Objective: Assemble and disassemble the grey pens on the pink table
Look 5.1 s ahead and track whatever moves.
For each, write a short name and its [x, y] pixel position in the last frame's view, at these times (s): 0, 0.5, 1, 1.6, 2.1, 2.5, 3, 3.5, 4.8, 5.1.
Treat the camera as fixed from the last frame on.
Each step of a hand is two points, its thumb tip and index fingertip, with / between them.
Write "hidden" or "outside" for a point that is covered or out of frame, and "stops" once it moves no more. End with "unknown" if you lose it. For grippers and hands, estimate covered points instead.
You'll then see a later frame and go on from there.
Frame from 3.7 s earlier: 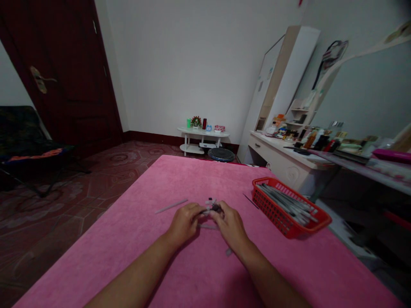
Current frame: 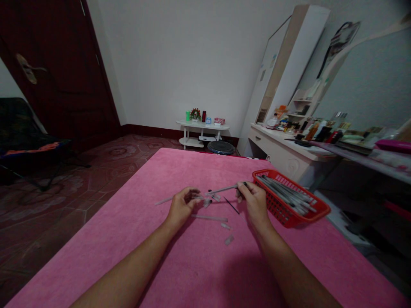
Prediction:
grey pen: [227, 188] [220, 191] [214, 195] [210, 198] [208, 194] [202, 203] [202, 206] [209, 190] [207, 195] [207, 195]
left hand: [199, 200]/[199, 194] [203, 198]/[201, 192] [198, 193]/[195, 205] [194, 196]/[199, 195] [188, 185]/[197, 196] [181, 180]/[197, 196] [181, 182]/[199, 196] [181, 179]/[194, 182] [196, 191]/[193, 191] [197, 192]/[192, 193]
right hand: [238, 183]/[238, 194] [234, 186]/[233, 195] [227, 194]/[223, 194] [226, 197]/[225, 206] [226, 193]/[227, 201] [219, 199]/[214, 203] [217, 203]/[211, 205] [227, 191]/[227, 201] [222, 197]/[218, 200] [222, 198]/[218, 201]

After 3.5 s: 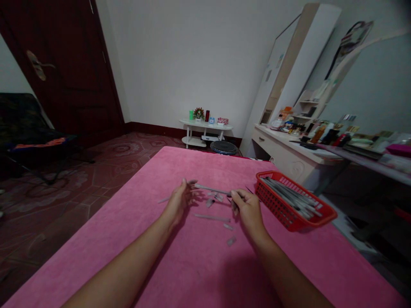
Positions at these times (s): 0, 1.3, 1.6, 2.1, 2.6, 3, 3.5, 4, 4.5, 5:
grey pen: [213, 190] [210, 194] [211, 195] [209, 195] [217, 190] [217, 191] [220, 197] [221, 214] [223, 198] [220, 192]
translucent pen cap: [228, 227] [228, 227] [228, 227] [228, 227] [228, 227] [228, 227] [228, 227] [227, 227] [221, 213] [194, 187]
left hand: [184, 178]/[197, 181] [200, 190]/[196, 190] [201, 191]/[196, 192] [198, 187]/[197, 187] [181, 178]/[189, 180] [191, 183]/[196, 183] [183, 180]/[184, 184] [200, 199]/[201, 194] [220, 214]/[222, 205] [195, 188]/[192, 183]
right hand: [231, 191]/[230, 201] [225, 197]/[221, 200] [226, 198]/[222, 201] [221, 199]/[219, 205] [223, 196]/[221, 204] [225, 197]/[222, 202] [226, 203]/[227, 207] [232, 230]/[232, 225] [220, 211]/[219, 213] [223, 197]/[221, 201]

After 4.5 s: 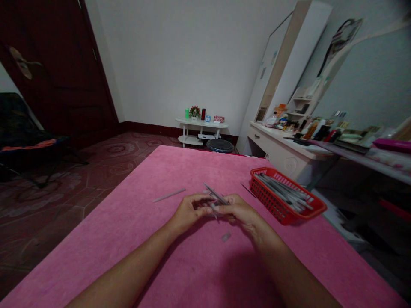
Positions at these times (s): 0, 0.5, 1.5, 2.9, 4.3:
grey pen: [217, 195] [213, 189] [210, 195] [222, 184] [206, 202]
translucent pen cap: [214, 210] [188, 186] [195, 192] [209, 177] hidden
left hand: [214, 211]/[216, 202] [189, 186]/[187, 181] [196, 193]/[195, 192] [179, 179]/[191, 182] [191, 188]/[188, 203]
right hand: [213, 208]/[213, 211] [217, 194]/[215, 199] [216, 199]/[213, 198] [230, 186]/[230, 194] [214, 201]/[214, 213]

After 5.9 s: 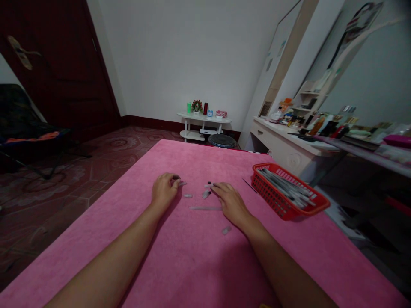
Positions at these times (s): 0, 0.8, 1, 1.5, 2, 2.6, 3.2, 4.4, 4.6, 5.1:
grey pen barrel: [176, 184] [185, 184] [184, 184] [183, 185] [184, 185] [187, 188] [191, 192] [170, 174] [172, 173] [188, 186]
thin dark pen refill: [250, 185] [250, 185] [250, 185] [246, 186] [243, 190] [213, 192] [209, 194] hidden hidden hidden
left hand: [179, 180]/[179, 179] [185, 185]/[191, 184] [185, 185]/[191, 184] [188, 186]/[192, 186] [189, 187]/[194, 187] [195, 191]/[199, 191] [197, 193]/[201, 194] [177, 174]/[176, 170] [179, 175]/[178, 170] [196, 187]/[200, 185]
right hand: [222, 197]/[209, 188] [217, 196]/[213, 194] [217, 197]/[216, 193] [248, 191]/[245, 182] [249, 194]/[248, 193] [223, 196]/[220, 197] [221, 195]/[217, 196] [218, 200]/[217, 197] [220, 199]/[218, 198] [220, 194]/[216, 183]

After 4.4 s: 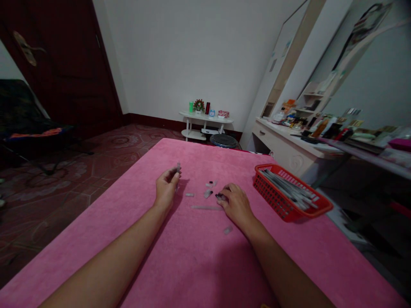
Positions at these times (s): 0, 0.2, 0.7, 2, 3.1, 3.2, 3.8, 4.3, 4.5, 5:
grey pen barrel: [175, 172] [177, 172] [194, 184] [194, 190] [196, 185] [198, 186] [201, 191] stops
left hand: [180, 173]/[179, 168] [181, 173]/[181, 169] [198, 186]/[202, 185] [199, 193]/[201, 193] [197, 187]/[201, 187] [200, 189]/[203, 189] [204, 193]/[207, 193] stops
right hand: [219, 200]/[218, 197] [221, 199]/[220, 198] [222, 193]/[218, 183] [222, 197]/[217, 194] [220, 188]/[217, 184] [220, 188]/[218, 185] [216, 191]/[214, 188] [216, 193]/[212, 189] [215, 193]/[212, 192] [214, 193]/[214, 194]

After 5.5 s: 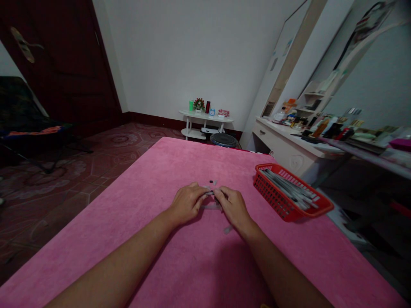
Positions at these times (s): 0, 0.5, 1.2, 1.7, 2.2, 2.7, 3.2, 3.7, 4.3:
grey pen barrel: [204, 194] [205, 193] [205, 194] [205, 194] [187, 178] [193, 183] [194, 183] [193, 183] [197, 185]
left hand: [207, 197]/[210, 195] [206, 197]/[210, 194] [206, 198]/[211, 195] [201, 199]/[211, 195] [187, 172]/[184, 172] [193, 176]/[187, 177] [194, 176]/[188, 178] [193, 176]/[187, 178] [197, 179]/[191, 180]
right hand: [215, 191]/[215, 201] [216, 191]/[216, 203] [215, 192]/[215, 201] [217, 190]/[218, 203] [233, 193]/[232, 193] [224, 196]/[221, 192] [217, 196]/[217, 195] stops

